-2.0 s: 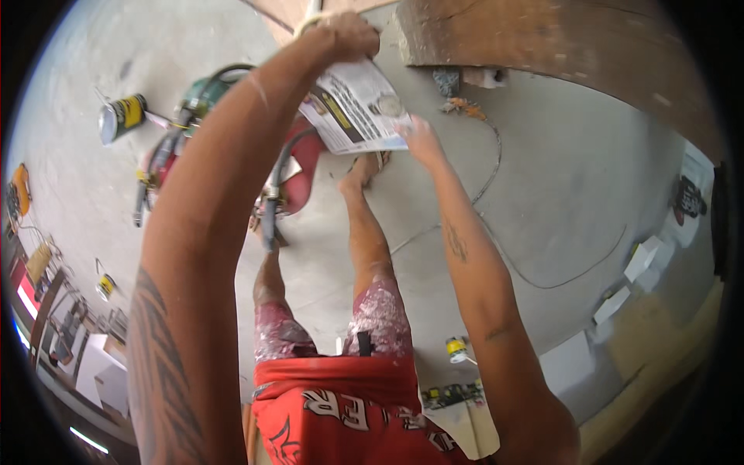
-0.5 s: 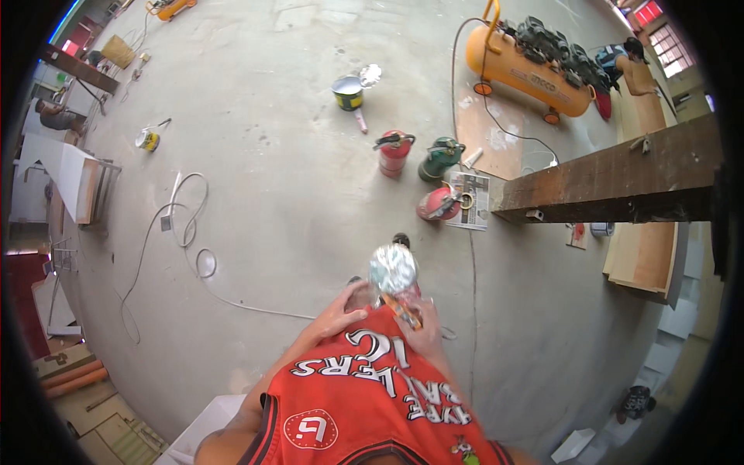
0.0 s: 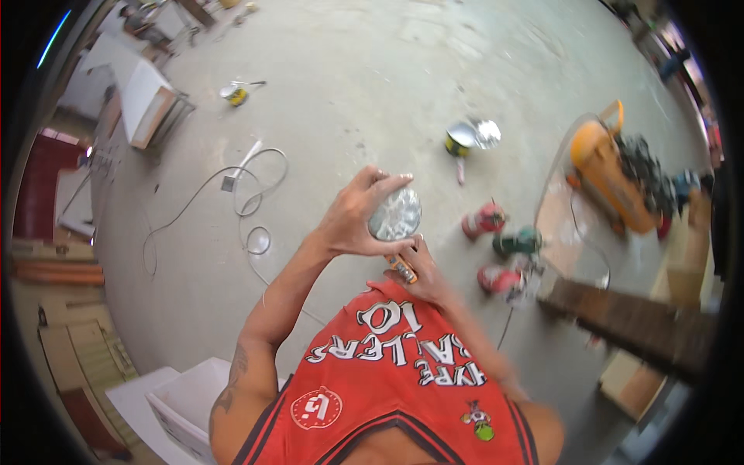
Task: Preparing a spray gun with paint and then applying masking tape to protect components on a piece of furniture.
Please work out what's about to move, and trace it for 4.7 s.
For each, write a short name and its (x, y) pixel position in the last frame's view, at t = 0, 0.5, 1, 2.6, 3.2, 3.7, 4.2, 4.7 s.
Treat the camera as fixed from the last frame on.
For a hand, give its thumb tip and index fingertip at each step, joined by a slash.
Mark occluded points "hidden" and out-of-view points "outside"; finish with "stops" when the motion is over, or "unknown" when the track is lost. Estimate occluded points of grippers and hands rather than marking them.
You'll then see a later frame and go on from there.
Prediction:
orange spray gun with metal cup: (399, 258) (392, 123) (466, 98) (387, 114) (335, 88) (325, 88) (343, 90) (352, 93)
round paint-stained cup lid: (395, 214) (399, 60) (477, 48) hidden hidden hidden hidden hidden
yellow paint can with peeled-back lid: (462, 138) (462, 138) (462, 138) (452, 138) (393, 113) (333, 104) (357, 85) (374, 63)
long air hose: (312, 316) hidden hidden (379, 125) (276, 45) (273, 25) (305, 46) (311, 48)
left hand: (407, 240)/(407, 179) (418, 67)/(408, 37) (481, 32)/(492, 45) (465, 128)/(464, 128) (430, 103)/(435, 110) (368, 99)/(375, 113) (402, 80)/(404, 89) (414, 67)/(403, 69)
right hand: (390, 273)/(393, 242) (386, 130)/(388, 113) (451, 95)/(467, 94) (382, 105)/(387, 117) (334, 66)/(334, 80) (325, 67)/(325, 84) (343, 68)/(343, 88) (350, 71)/(353, 90)

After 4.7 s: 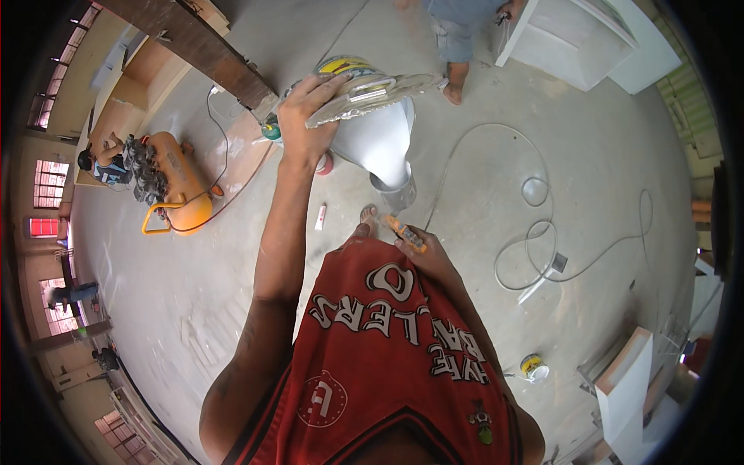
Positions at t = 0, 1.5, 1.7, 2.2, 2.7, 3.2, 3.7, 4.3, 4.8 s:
orange spray gun with metal cup: (401, 216) (427, 228) (432, 225) (430, 227) (417, 211) (405, 205) (409, 222) (439, 240) (466, 255)
round paint-stained cup lid: hidden hidden hidden hidden hidden hidden (316, 240) (449, 190) (505, 231)
yellow paint can with peeled-back lid: (366, 119) (340, 140) (320, 159) (312, 202) (300, 191) stops
long air hose: (434, 207) (453, 151) (437, 146) (379, 214) (367, 215) (360, 207) (384, 204) (467, 127) (528, 154)
left hand: (334, 95)/(345, 74) (295, 140)/(287, 135) (287, 168)/(280, 165) (299, 222)/(296, 223) (285, 207)/(284, 207) (282, 205)/(278, 205) (306, 236)/(311, 230) (452, 216)/(468, 169) (502, 250)/(532, 222)
right hand: (398, 241)/(400, 229) (422, 253)/(420, 236) (429, 248)/(426, 233) (416, 243)/(416, 235) (399, 223)/(407, 217) (390, 217)/(399, 206) (396, 233)/(401, 222) (422, 251)/(425, 231) (446, 265)/(451, 244)

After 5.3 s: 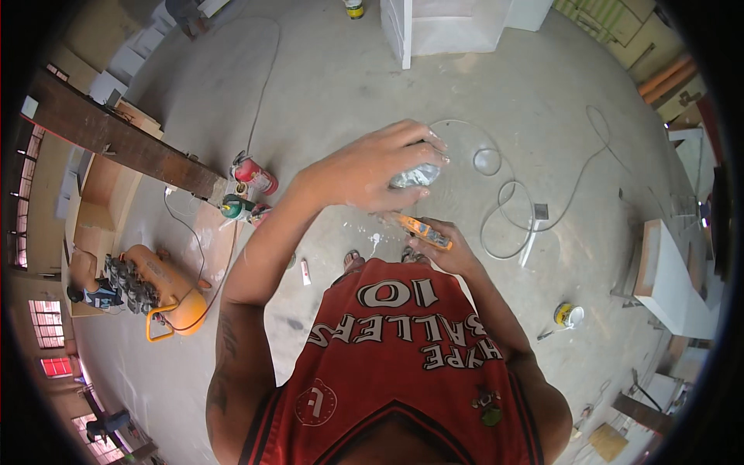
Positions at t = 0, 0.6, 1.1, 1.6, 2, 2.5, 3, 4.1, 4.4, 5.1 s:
orange spray gun with metal cup: (421, 221) (393, 192) (392, 192) (419, 191) (386, 181) (387, 184) (403, 190) (440, 171) (438, 174) (515, 173)
round paint-stained cup lid: (418, 170) (369, 138) (352, 136) (447, 141) (419, 137) (421, 135) (437, 119) (470, 87) (456, 69) (526, 23)
long air hose: (451, 120) (370, 222) (373, 228) (352, 225) (354, 219) (347, 226) (347, 233) (330, 231) (378, 240) (404, 240)
left hand: (418, 190)/(440, 164) (367, 161)/(395, 143) (350, 161)/(377, 144) (311, 78)/(378, 70) (337, 96)/(388, 109) (354, 113)/(386, 135) (331, 120)/(360, 111) (243, 129)/(267, 98) (224, 133)/(237, 103) (288, 234)/(308, 226)
right hand: (410, 242)/(409, 226) (383, 218)/(385, 206) (384, 220)/(383, 212) (404, 233)/(398, 214) (389, 221)/(387, 206) (388, 226)/(384, 210) (393, 230)/(391, 218) (421, 230)/(419, 195) (433, 225)/(426, 202) (511, 187)/(497, 194)

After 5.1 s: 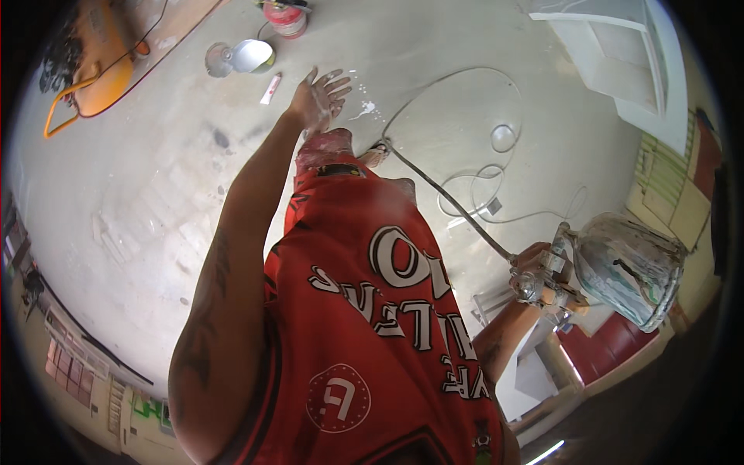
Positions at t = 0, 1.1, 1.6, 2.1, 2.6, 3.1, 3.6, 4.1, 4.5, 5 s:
orange spray gun with metal cup: (570, 279) (570, 233) (567, 226) (540, 201) (597, 146) (665, 146) (667, 254) (592, 222) (608, 209) (616, 172)
round paint-stained cup lid: (666, 287) (642, 214) (639, 201) (592, 163) (632, 136) (694, 171) (686, 289) (600, 246) (617, 225) (625, 169)
long air hose: (442, 192) (454, 208) (463, 216) (465, 210) (547, 154) (611, 102) (545, 144) (547, 119) (576, 139) (595, 149)
left hand: (317, 67)/(347, 74) (335, 169)/(351, 166) (302, 109)/(325, 94) (342, 87)/(342, 70) (296, 94)/(294, 103) (485, 8)/(489, 12) (458, 71)/(454, 66) (483, 34)/(469, 28) (537, 79)/(528, 78) (577, 116)/(569, 113)
right hand: (559, 281)/(546, 265) (545, 262)/(547, 236) (538, 262)/(543, 232) (517, 238)/(520, 205) (577, 155)/(569, 142) (655, 133)/(637, 125) (660, 228)/(649, 222) (592, 203)/(584, 200) (608, 198)/(600, 195) (613, 172)/(609, 172)

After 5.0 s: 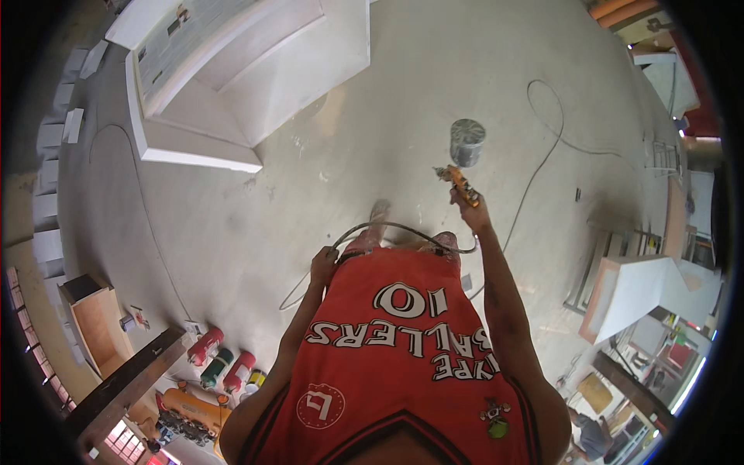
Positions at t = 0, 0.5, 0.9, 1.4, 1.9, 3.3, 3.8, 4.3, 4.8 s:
orange spray gun with metal cup: (462, 169) (518, 86) (559, 62) (524, 34) (480, 12) outside outside outside (422, 10)
round paint-stained cup lid: (468, 130) (526, 61) (572, 51) (534, 27) (485, 4) outside outside outside (401, 13)
long air hose: (395, 224) (460, 136) (493, 79) (483, 27) (455, 24) (398, 25) (436, 28) (451, 31) (473, 25)
left hand: (335, 251)/(335, 251) (387, 162)/(382, 165) (437, 83)/(430, 84) (445, 21)/(440, 22) (436, 42)/(430, 43) (413, 64)/(406, 68) (412, 93)/(410, 92) (459, 78)/(453, 78) (504, 65)/(500, 68)
right hand: (452, 192)/(452, 194) (511, 97)/(508, 106) (548, 60)/(545, 67) (518, 32)/(516, 37) (476, 13)/(476, 17) outside/(410, 2) outside (429, 2)/(432, 5) (432, 7)/(433, 10)

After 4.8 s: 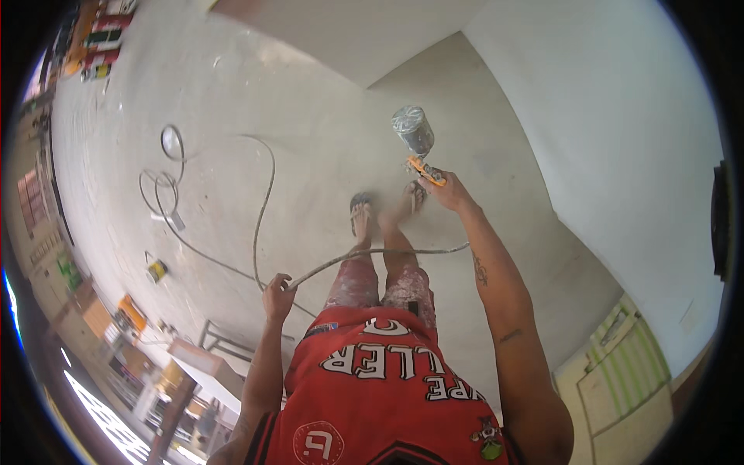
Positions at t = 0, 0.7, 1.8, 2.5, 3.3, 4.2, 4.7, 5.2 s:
orange spray gun with metal cup: (421, 159) (414, 177) (464, 253) (493, 268) (303, 81) (259, 108) (297, 142) (435, 223)
round paint-stained cup lid: (408, 119) (389, 144) (475, 222) (518, 264) (301, 44) (246, 83) (284, 106) (459, 196)
long air hose: (372, 251) (384, 275) (367, 318) (353, 248) (268, 217) (267, 206) (282, 223) (352, 256)
left hand: (294, 285)/(288, 279) (336, 322)/(329, 317) (314, 327)/(310, 324) (275, 283)/(276, 284) (266, 282)/(267, 282) (268, 280)/(273, 285) (267, 281)/(270, 284) (287, 253)/(289, 246)
right hand: (422, 181)/(426, 180) (419, 199)/(428, 197) (448, 265)/(454, 263) (478, 265)/(475, 264) (292, 105)/(303, 104) (259, 124)/(270, 131) (296, 165)/(308, 175) (417, 237)/(421, 234)

